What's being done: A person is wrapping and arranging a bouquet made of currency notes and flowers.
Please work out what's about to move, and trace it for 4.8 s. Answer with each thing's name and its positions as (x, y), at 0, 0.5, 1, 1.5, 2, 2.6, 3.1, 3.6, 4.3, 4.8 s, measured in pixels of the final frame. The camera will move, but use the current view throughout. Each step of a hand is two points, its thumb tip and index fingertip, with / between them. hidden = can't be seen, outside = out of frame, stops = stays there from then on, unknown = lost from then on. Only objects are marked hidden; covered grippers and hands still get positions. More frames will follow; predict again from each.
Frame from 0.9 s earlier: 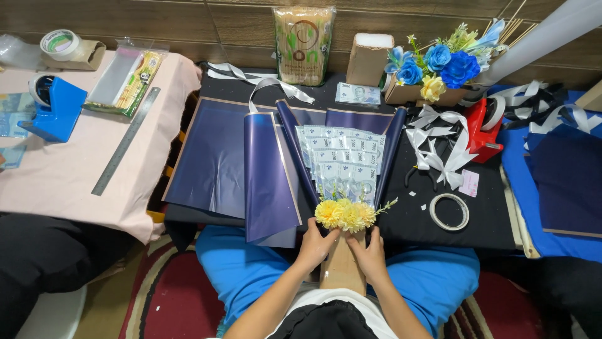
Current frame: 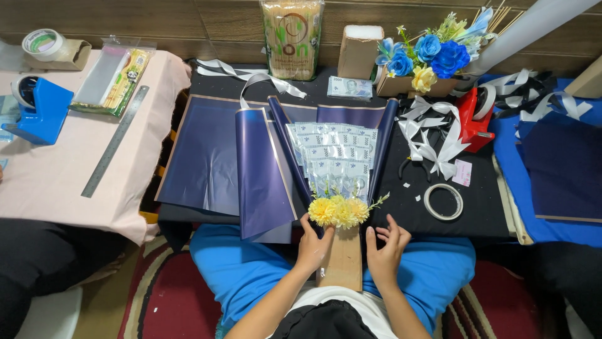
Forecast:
banknote bouquet with yellow flowers and navy wrap: (338, 177) (338, 177) (339, 176) (339, 175) (340, 173) (342, 176) (358, 181) stops
left hand: (331, 230)/(308, 214) (332, 230)/(315, 209) (334, 229)/(314, 211) (332, 228)/(314, 207) (335, 227)/(324, 204) (305, 204)/(294, 181) (300, 120)/(300, 118) (305, 115)/(307, 116) (308, 119)/(302, 117) (308, 117)/(308, 120)
right hand: (369, 232)/(389, 216) (352, 236)/(363, 222) (350, 244)/(364, 240) (349, 244)/(352, 247) (350, 244)/(354, 247) (354, 244)/(359, 245) (394, 244)/(392, 239) (393, 245)/(390, 244) (395, 250)/(393, 249) (395, 249)/(392, 250)

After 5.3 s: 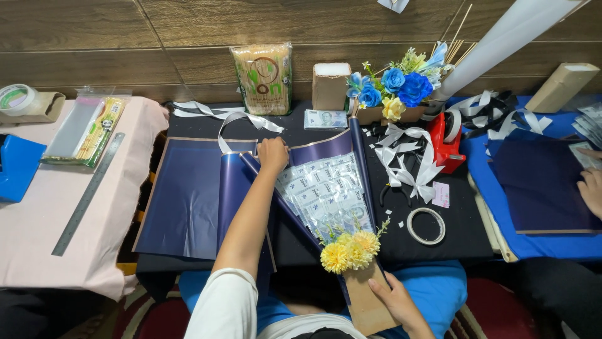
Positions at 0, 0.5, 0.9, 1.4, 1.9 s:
banknote bouquet with yellow flowers and navy wrap: (332, 214) (331, 197) (315, 201) (312, 203) (326, 198)
folded navy wrapping sheet: (231, 200) (231, 200) (231, 200) (242, 216) (271, 220)
left hand: (285, 146)/(282, 146) (272, 207)/(269, 196) (297, 280)/(293, 274) (230, 265)/(208, 261) (256, 264)/(253, 262)
right hand: (371, 283)/(372, 275) (354, 276)/(356, 271) (330, 274)/(331, 269) (327, 275)/(328, 271) (336, 277)/(336, 272)

